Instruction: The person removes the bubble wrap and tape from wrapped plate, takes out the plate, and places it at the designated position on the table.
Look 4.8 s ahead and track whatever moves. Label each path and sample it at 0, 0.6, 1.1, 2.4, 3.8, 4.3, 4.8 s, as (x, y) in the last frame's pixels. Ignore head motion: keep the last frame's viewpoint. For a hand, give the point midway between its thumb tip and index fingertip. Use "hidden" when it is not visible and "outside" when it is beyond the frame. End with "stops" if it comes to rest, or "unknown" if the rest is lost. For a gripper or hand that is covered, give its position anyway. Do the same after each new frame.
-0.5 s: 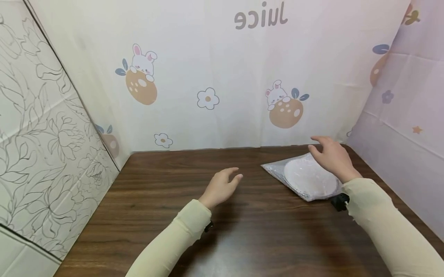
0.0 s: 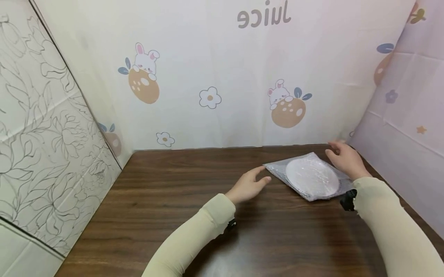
white round plate: (312, 177) (312, 177) (312, 177) (307, 178) (283, 182) (274, 183) (263, 185)
clear bubble wrap sheet: (311, 177) (311, 177) (311, 177) (305, 178) (282, 181) (273, 183) (261, 184)
left hand: (276, 172) (288, 176) (291, 175) (291, 179) (266, 183) (256, 186) (246, 189)
right hand: (335, 145) (337, 155) (336, 161) (326, 164) (301, 168) (291, 170) (280, 172)

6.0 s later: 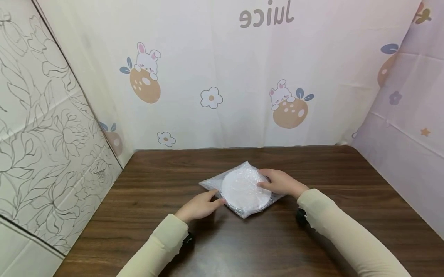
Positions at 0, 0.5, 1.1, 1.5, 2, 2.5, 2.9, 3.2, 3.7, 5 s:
left hand: (228, 195) (227, 196) (249, 192) (252, 199) (250, 200) (260, 200) (261, 209) (260, 212) stops

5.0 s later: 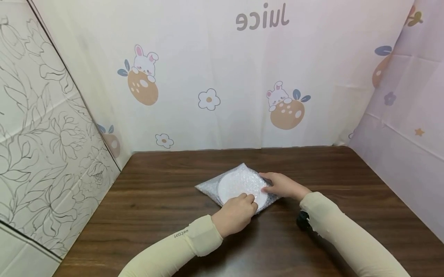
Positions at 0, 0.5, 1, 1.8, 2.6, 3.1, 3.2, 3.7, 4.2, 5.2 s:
left hand: (257, 213) (258, 214) (259, 216) (257, 214) (257, 213) (257, 211) (257, 211) (259, 209) (260, 206) (259, 201)

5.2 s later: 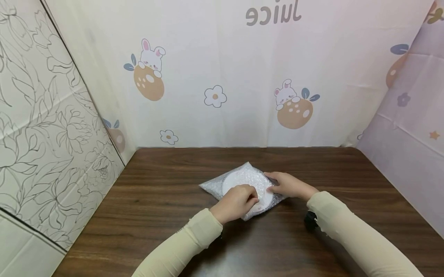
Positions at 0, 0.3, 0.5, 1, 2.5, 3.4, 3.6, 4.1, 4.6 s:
left hand: (264, 201) (264, 197) (264, 196) (260, 184) (240, 156) (226, 150) (225, 148) (237, 160) (235, 164)

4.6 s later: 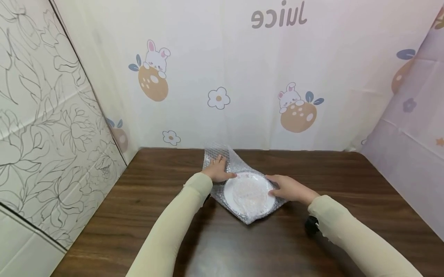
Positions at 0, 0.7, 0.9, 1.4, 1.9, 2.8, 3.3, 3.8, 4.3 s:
left hand: (237, 166) (236, 167) (236, 161) (241, 155) (246, 183) (242, 196) stops

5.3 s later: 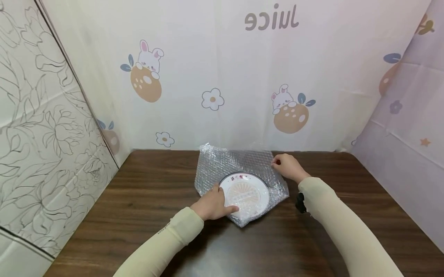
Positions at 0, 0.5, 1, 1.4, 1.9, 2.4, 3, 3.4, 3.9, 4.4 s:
right hand: (280, 166) (282, 169) (277, 158) (267, 168) (264, 179) stops

